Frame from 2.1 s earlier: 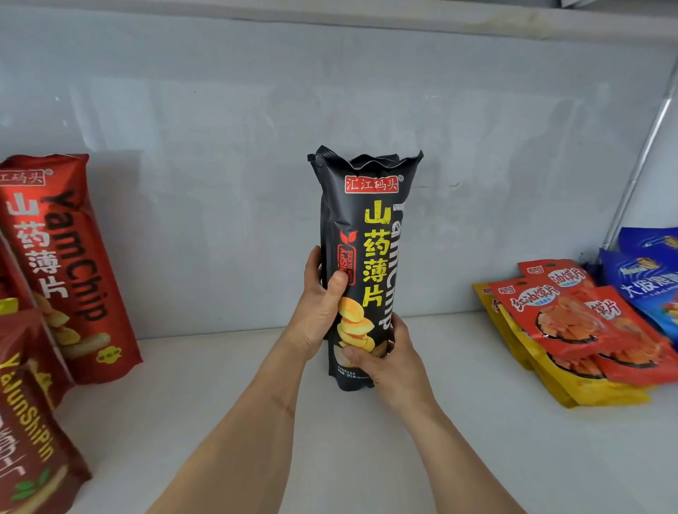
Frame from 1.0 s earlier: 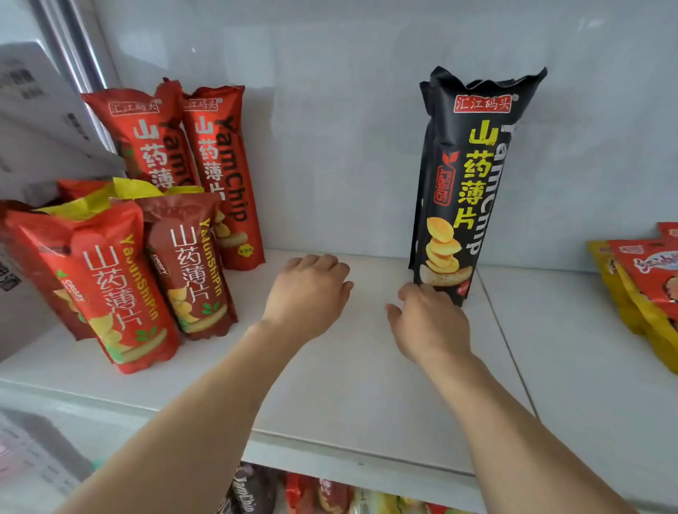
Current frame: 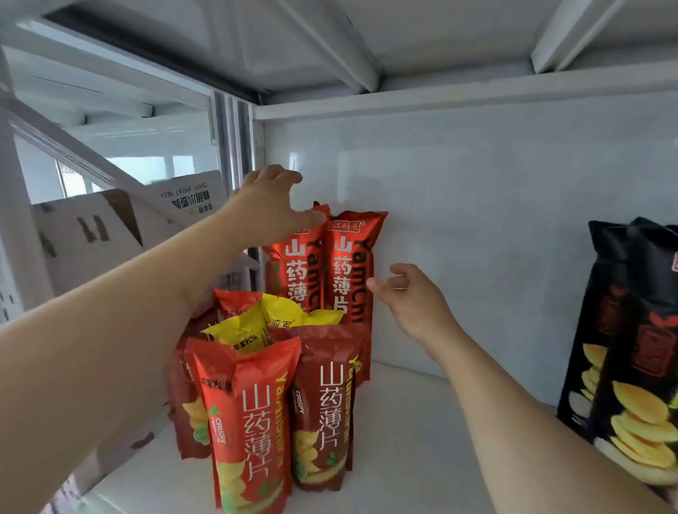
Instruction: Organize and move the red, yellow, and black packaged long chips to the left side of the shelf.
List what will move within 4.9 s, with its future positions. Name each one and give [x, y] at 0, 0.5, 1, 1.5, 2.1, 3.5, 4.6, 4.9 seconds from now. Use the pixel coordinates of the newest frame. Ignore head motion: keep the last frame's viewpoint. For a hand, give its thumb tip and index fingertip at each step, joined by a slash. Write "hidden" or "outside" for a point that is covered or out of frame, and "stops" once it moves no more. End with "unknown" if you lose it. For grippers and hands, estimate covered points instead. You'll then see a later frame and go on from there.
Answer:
tall red yam chip bag: [296, 270] [295, 272] [303, 273] [391, 313] [482, 367] [504, 352] [539, 331] [540, 338]
tall red yam chip bag: [352, 291] [350, 278] [358, 281] [462, 304] [537, 356] [571, 353] [598, 331] [569, 332]
left hand: [325, 215]/[299, 173] [305, 245]/[292, 209] [316, 250]/[311, 211] [405, 207]/[400, 202] [479, 230]/[482, 229] [461, 377]/[496, 387] [500, 379]/[516, 386] [477, 421]/[470, 418]
right hand: [368, 276]/[390, 263] [337, 250]/[356, 243] [352, 250]/[362, 245] [459, 245]/[467, 239] [529, 280]/[527, 270] [514, 428]/[528, 399] [536, 419]/[536, 412] [530, 450]/[542, 450]

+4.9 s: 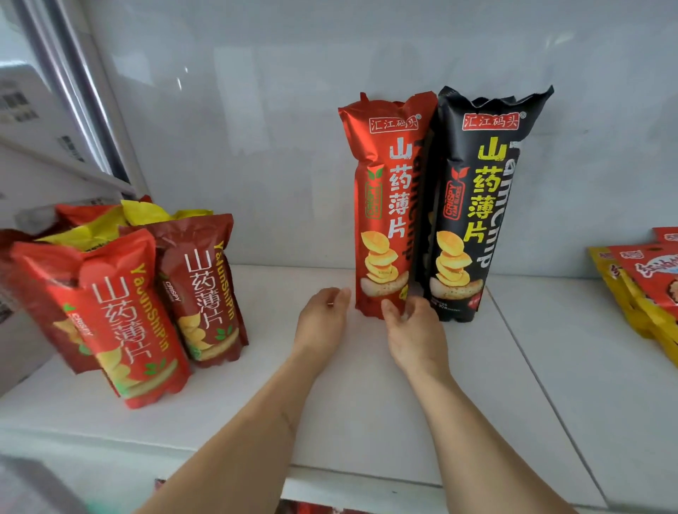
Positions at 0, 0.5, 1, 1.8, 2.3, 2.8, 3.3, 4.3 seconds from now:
tall red yam chip bag: [397, 197] [359, 206] [322, 213] stops
small maroon yam chip bag: [201, 291] [201, 291] [201, 291] [209, 290] [223, 300] [210, 321] [240, 321] [244, 322]
small maroon yam chip bag: [48, 313] [48, 313] [48, 313] [48, 313] [48, 313] [60, 291] [59, 298] outside
left hand: [345, 287]/[345, 289] [273, 356]/[270, 359] [149, 372]/[160, 365] [13, 289]/[45, 279] [3, 295]/[27, 280] [37, 307]/[10, 296] [78, 332]/[36, 302] [5, 423]/outside
right hand: [385, 299]/[397, 300] [302, 328]/[309, 311] [208, 311]/[233, 294] [155, 278]/[217, 247] [182, 287]/[220, 269] [155, 305]/[210, 288] [197, 308]/[252, 295] [193, 335]/[241, 316]

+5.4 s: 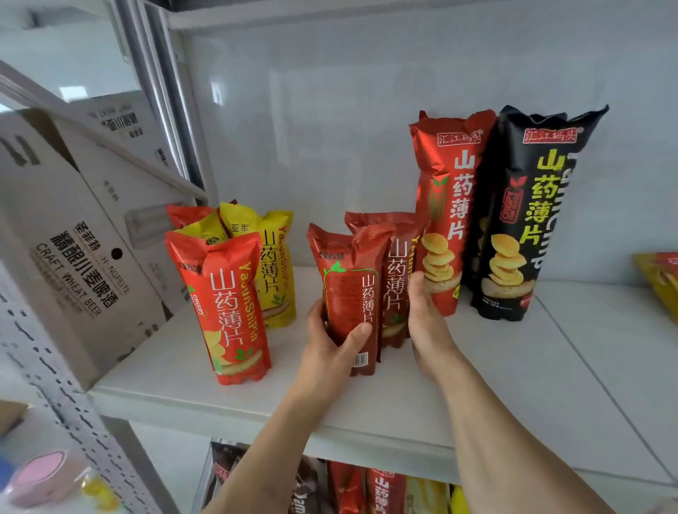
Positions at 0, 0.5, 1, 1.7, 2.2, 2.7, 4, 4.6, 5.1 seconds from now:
small maroon yam chip bag: [394, 276] [391, 275] [385, 277] [399, 278] [385, 220] [387, 210] [399, 192] stops
small maroon yam chip bag: [351, 297] [341, 305] [333, 303] [360, 300] [374, 297] [377, 282] [391, 247] [397, 251] [397, 251]
left hand: [370, 324]/[337, 297] [362, 343]/[334, 295] [358, 343]/[318, 288] [381, 347]/[349, 297] [379, 350]/[364, 303] [385, 328]/[367, 289] [391, 290]/[379, 267] [354, 320]/[352, 296] [315, 369]/[317, 353]
right hand: [413, 268]/[396, 261] [392, 279]/[386, 275] [391, 279]/[388, 274] [401, 274]/[391, 270] [376, 323]/[398, 279] [376, 280]/[396, 262] [390, 263]/[401, 265] [377, 282]/[385, 290] [349, 313]/[359, 305]

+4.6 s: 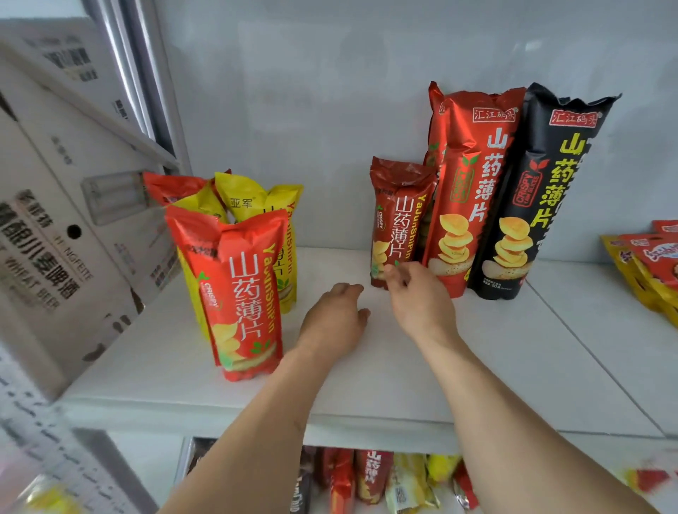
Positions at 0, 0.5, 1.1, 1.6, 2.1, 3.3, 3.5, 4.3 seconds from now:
small bright red yam chip bag: [237, 294] [237, 294] [237, 294] [232, 297] [225, 301] [231, 296] [253, 289] [367, 257]
small bright red yam chip bag: [172, 191] [172, 191] [172, 191] [172, 191] [169, 237] [132, 270] [104, 280] [307, 290]
left hand: [363, 303]/[358, 279] [338, 359]/[337, 342] [213, 343]/[212, 325] [144, 264]/[142, 247] [172, 216]/[179, 217] [166, 298]/[143, 253] [142, 312]/[119, 264] [327, 314]/[285, 277]
right hand: [391, 264]/[395, 272] [374, 298]/[378, 289] [262, 307]/[287, 282] [198, 311]/[253, 273] [196, 319]/[251, 277] [203, 310]/[256, 274] [223, 306]/[276, 271] [343, 265]/[365, 239]

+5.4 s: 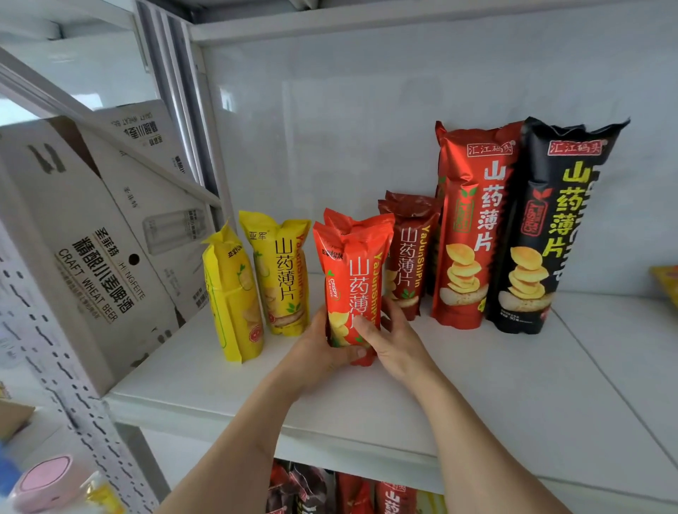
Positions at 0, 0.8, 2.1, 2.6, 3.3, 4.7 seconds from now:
small bright red yam chip bag: [344, 220] [357, 205] [360, 197] stops
small bright red yam chip bag: [353, 288] [355, 261] [361, 252] stops
left hand: [364, 354]/[345, 308] [364, 317]/[350, 277] [339, 325]/[327, 301] [240, 317]/[206, 297] [255, 335]/[218, 282] [240, 329]/[232, 288]
right hand: [353, 319]/[370, 291] [349, 288]/[365, 283] [337, 281]/[341, 284] [283, 258]/[315, 242] [262, 278]/[284, 261] [277, 295]/[295, 270]

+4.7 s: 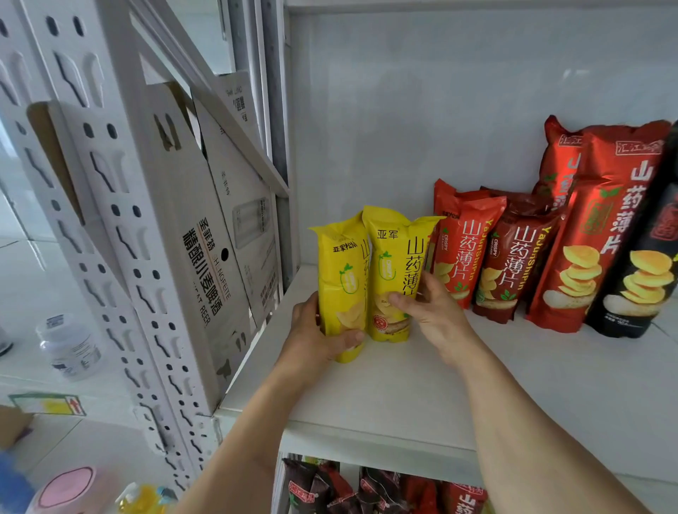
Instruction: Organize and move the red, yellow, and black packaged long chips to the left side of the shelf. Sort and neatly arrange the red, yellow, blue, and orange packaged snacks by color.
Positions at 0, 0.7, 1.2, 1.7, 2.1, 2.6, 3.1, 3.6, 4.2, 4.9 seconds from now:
small yellow yam chip bag: [343, 286] [348, 289] [378, 283] [394, 270] [395, 259] [399, 248] [400, 245] [398, 248] [398, 248] hidden
small yellow yam chip bag: [396, 273] [400, 261] [413, 258] [405, 206] [400, 195] [401, 190] [398, 200] [398, 200] [398, 200] hidden
left hand: [367, 335]/[336, 288] [353, 338]/[342, 307] [374, 327]/[377, 301] [385, 317]/[394, 291] [385, 294]/[397, 276] [389, 282]/[397, 262] [378, 287]/[368, 272] [450, 344]/[451, 329] outside outside
right hand: [387, 296]/[399, 270] [391, 284]/[402, 262] [424, 268]/[419, 265] [404, 275]/[408, 265] [397, 260]/[401, 254] [399, 250]/[404, 249] [399, 257]/[407, 260] [485, 338]/[482, 330] outside outside

